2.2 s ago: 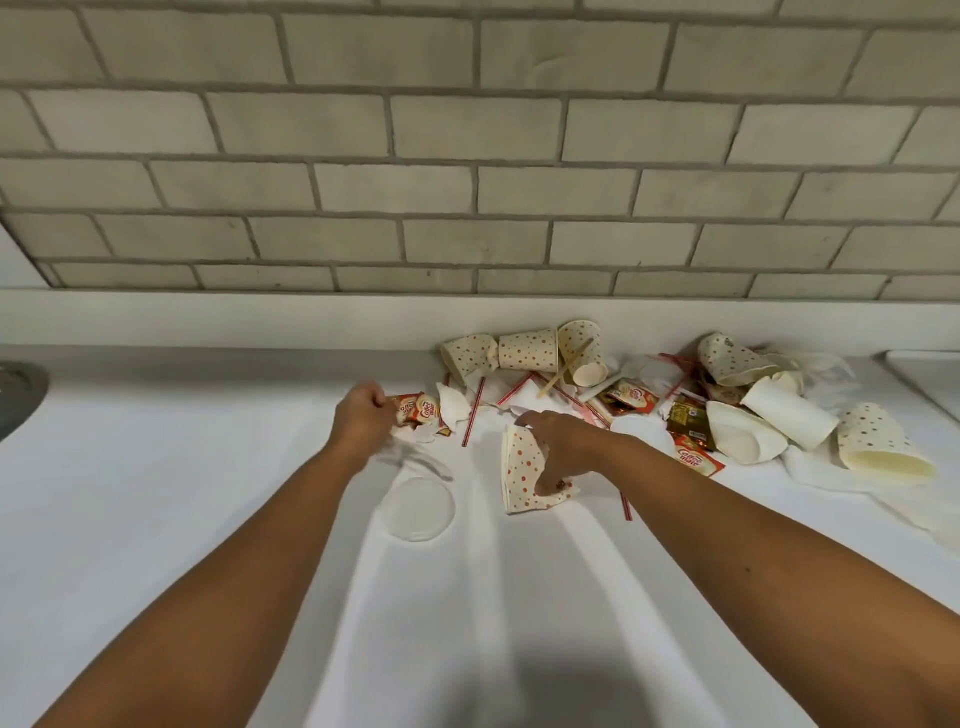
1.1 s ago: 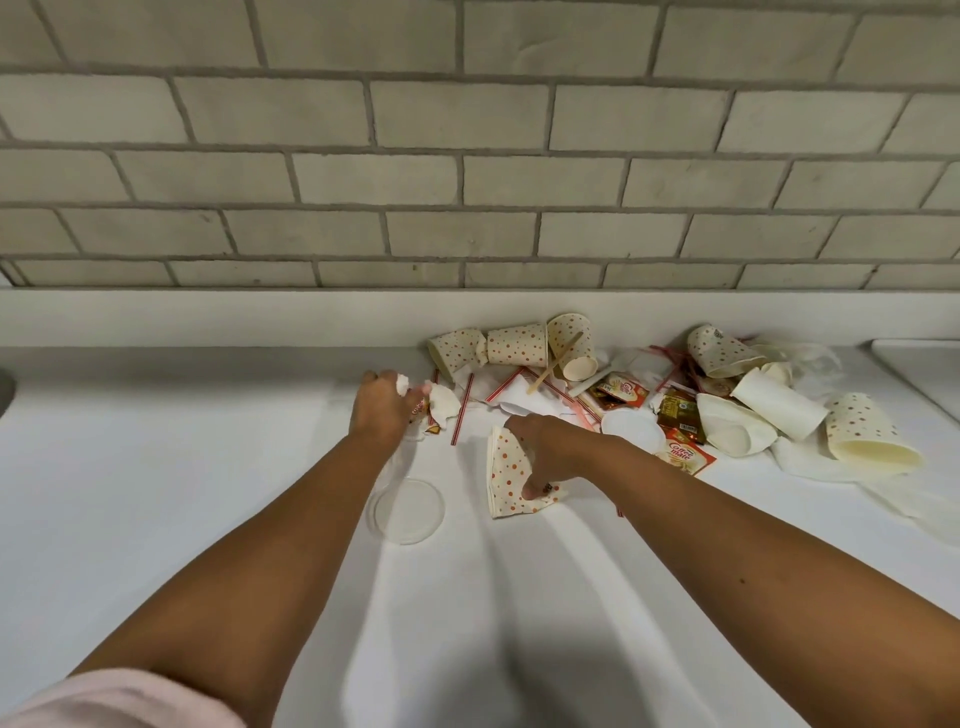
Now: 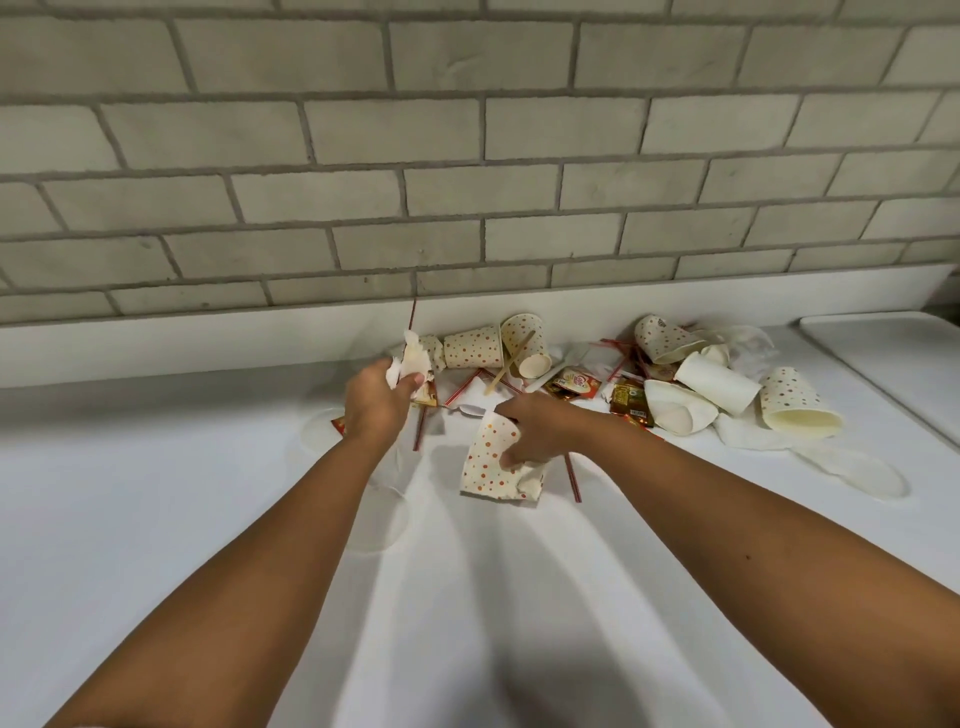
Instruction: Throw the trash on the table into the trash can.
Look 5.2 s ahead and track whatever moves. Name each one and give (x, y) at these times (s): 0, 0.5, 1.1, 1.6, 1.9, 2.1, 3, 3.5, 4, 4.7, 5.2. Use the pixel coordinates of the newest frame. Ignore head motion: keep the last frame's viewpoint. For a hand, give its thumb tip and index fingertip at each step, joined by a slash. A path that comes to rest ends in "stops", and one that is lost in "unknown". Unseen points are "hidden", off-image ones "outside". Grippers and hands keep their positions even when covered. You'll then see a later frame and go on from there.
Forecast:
crushed polka-dot paper cup: (498, 462) (734, 467) outside outside hidden hidden hidden hidden hidden hidden hidden
crumpled napkin with sachet and stirrer: (415, 368) (688, 359) outside outside outside outside outside outside hidden hidden hidden
left hand: (418, 372)/(403, 370) (700, 363)/(679, 348) outside outside outside outside outside outside outside/(957, 547) (487, 459)/(481, 458) (531, 412)/(517, 417)
right hand: (497, 460)/(492, 428) (725, 462)/(758, 449) outside outside outside outside outside outside outside (580, 488)/(597, 483) (586, 487)/(586, 465)

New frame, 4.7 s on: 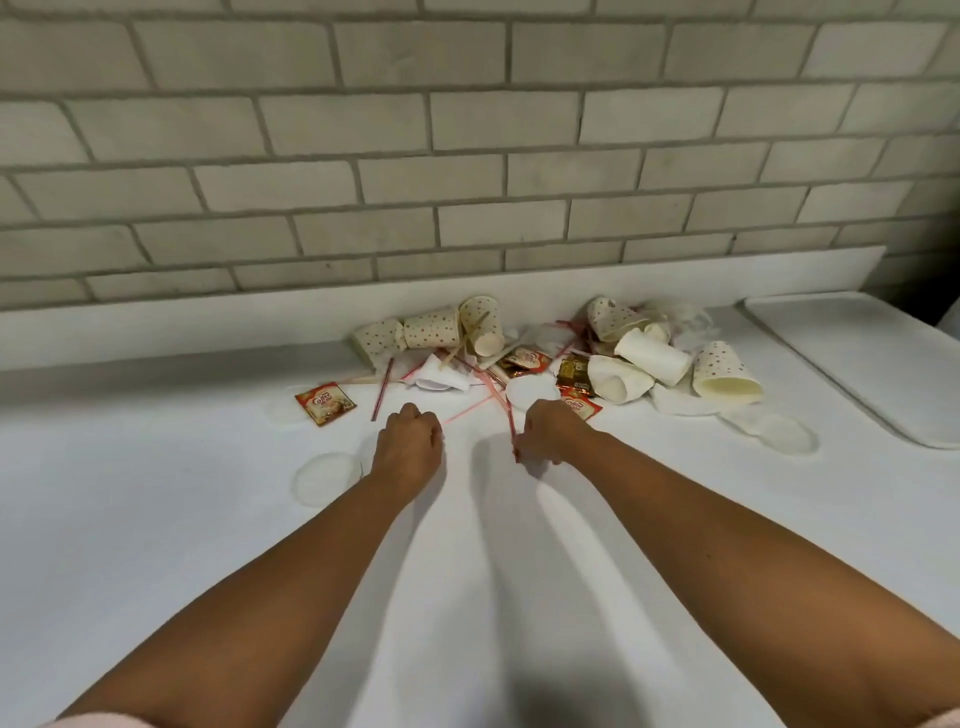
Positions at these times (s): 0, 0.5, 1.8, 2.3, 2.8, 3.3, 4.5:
clear plastic lid: (327, 479) (327, 479) (327, 479) (327, 479) (327, 479) (348, 479) (469, 380)
white plastic lid: (533, 390) (533, 390) (533, 390) (533, 390) (533, 390) (533, 390) (467, 365)
bunch of pink straws: (483, 398) (492, 391) (470, 398) (388, 364) (265, 361) (257, 382) (383, 334)
left hand: (434, 424)/(431, 426) (479, 384)/(468, 390) (451, 416)/(458, 413) (388, 371)/(404, 391) (268, 380)/(278, 386) (264, 412)/(253, 414) (379, 359)/(383, 376)
right hand: (516, 448)/(534, 445) (526, 450)/(529, 431) (529, 453)/(527, 444) (406, 404)/(401, 407) (297, 508)/(318, 450) (310, 471)/(323, 439) (454, 359)/(467, 353)

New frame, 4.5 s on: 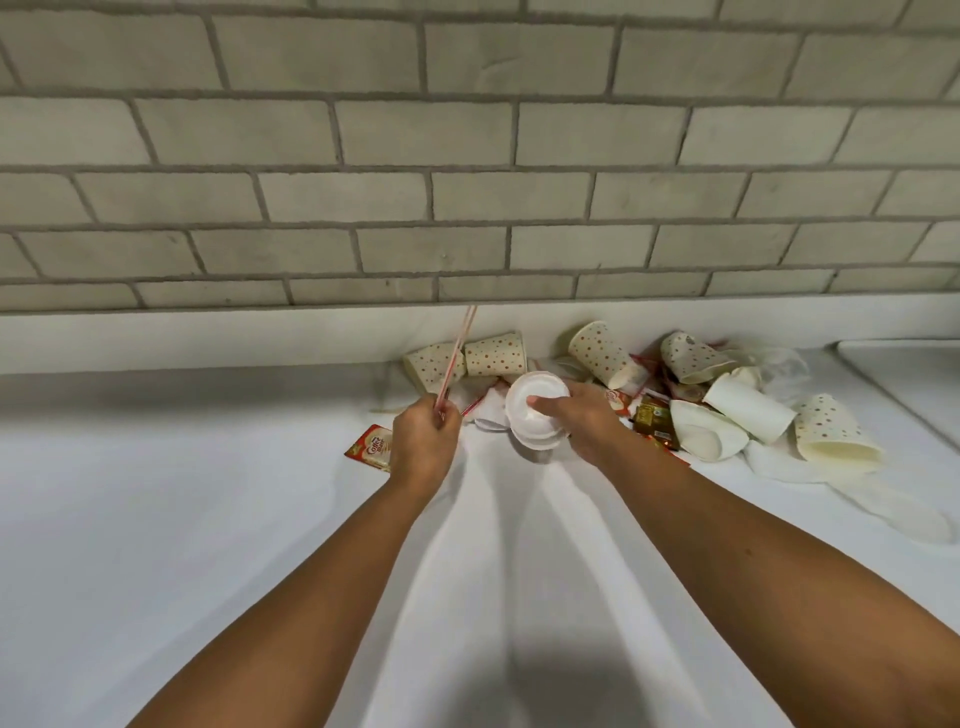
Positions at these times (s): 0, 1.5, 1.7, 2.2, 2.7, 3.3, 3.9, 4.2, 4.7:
clear plastic lid: (538, 422) (852, 515) outside outside outside outside outside outside hidden
white plastic lid: (535, 404) (850, 504) outside outside outside outside outside outside hidden
bunch of pink straws: (451, 368) (817, 405) outside outside outside outside outside outside hidden
left hand: (447, 397)/(450, 416) (814, 435)/(800, 453) outside outside outside outside outside outside (806, 522)/(800, 508)
right hand: (528, 400)/(539, 392) (862, 515)/(852, 486) outside outside outside outside outside outside (880, 643)/(849, 608)

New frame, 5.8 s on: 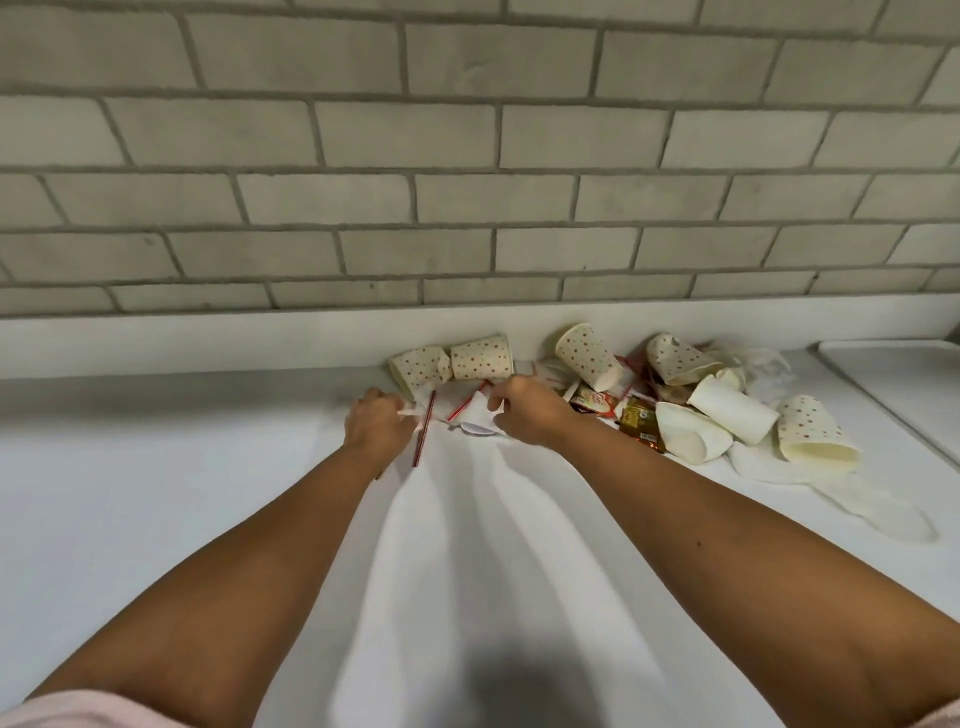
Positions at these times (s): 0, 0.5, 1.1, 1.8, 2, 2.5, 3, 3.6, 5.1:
white napkin with stirrers: (478, 411) (470, 411) (467, 414) (450, 367) (425, 362) (398, 352) (375, 348) (386, 349) (375, 354)
white plastic spoon with red straws: (477, 429) (477, 429) (477, 429) (477, 429) (477, 429) (494, 438) (469, 345) (479, 383) (448, 394)
left hand: (411, 414)/(402, 405) (426, 420)/(419, 416) (435, 421)/(433, 420) (435, 342)/(440, 379) (435, 346)/(441, 364) (403, 335)/(412, 357) (384, 345)/(390, 338) (395, 345)/(398, 342) (382, 351)/(387, 346)
right hand: (504, 415)/(489, 407) (480, 406)/(457, 379) (481, 395)/(472, 396) (465, 347)/(463, 346) (442, 365)/(423, 353) (527, 443)/(519, 429) (475, 376)/(475, 376) (509, 424)/(509, 387) (479, 425)/(466, 413)

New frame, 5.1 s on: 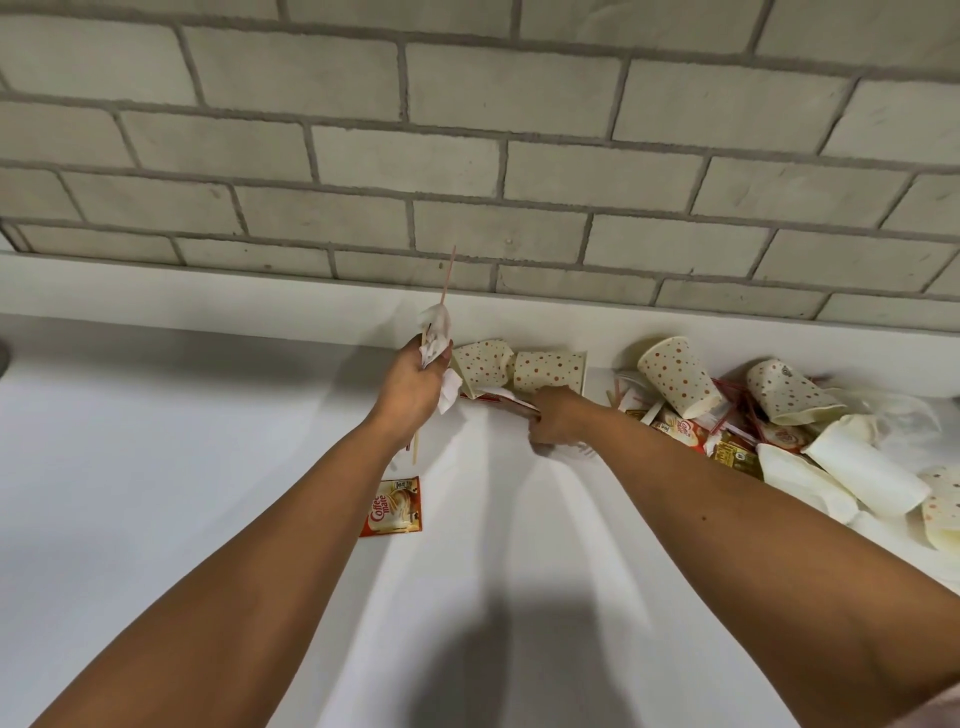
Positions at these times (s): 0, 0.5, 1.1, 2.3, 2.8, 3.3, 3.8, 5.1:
white napkin with stirrers: (438, 345) (438, 347) (479, 346) hidden hidden hidden hidden outside
white plastic spoon with red straws: (513, 401) (511, 402) (544, 445) outside outside outside stops
left hand: (446, 343)/(451, 338) (448, 344)/(453, 343) (491, 350)/(493, 348) outside outside outside outside outside
right hand: (543, 439)/(529, 423) (538, 442)/(512, 381) (575, 482)/(576, 476) outside unknown

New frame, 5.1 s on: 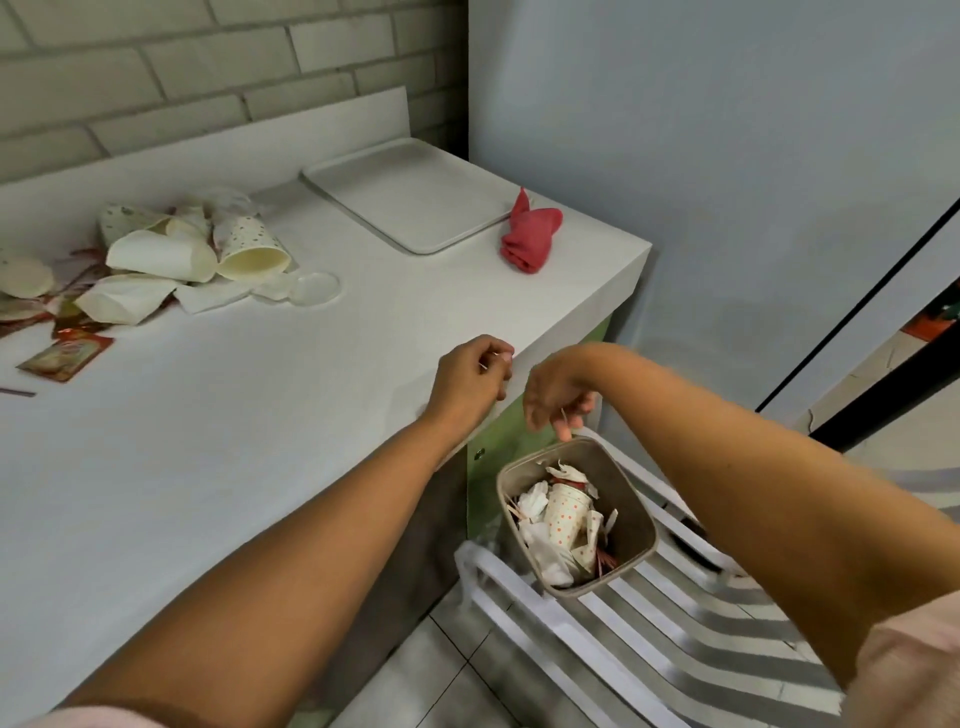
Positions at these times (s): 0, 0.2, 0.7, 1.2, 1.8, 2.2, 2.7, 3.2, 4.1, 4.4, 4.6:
red straw: (15, 392) (15, 392) (15, 392) (15, 392) (15, 392) outside outside outside outside stops
wooden stirrers and pink straw: hidden hidden outside outside outside outside outside outside (6, 370) (7, 379) (21, 370)
left hand: (502, 355)/(512, 355) (426, 321)/(432, 321) (64, 358)/(76, 359) outside outside outside outside outside outside outside outside
right hand: (535, 426)/(536, 429) (454, 390)/(473, 392) (146, 401)/(154, 377) outside/(3, 378) outside outside outside outside outside outside outside

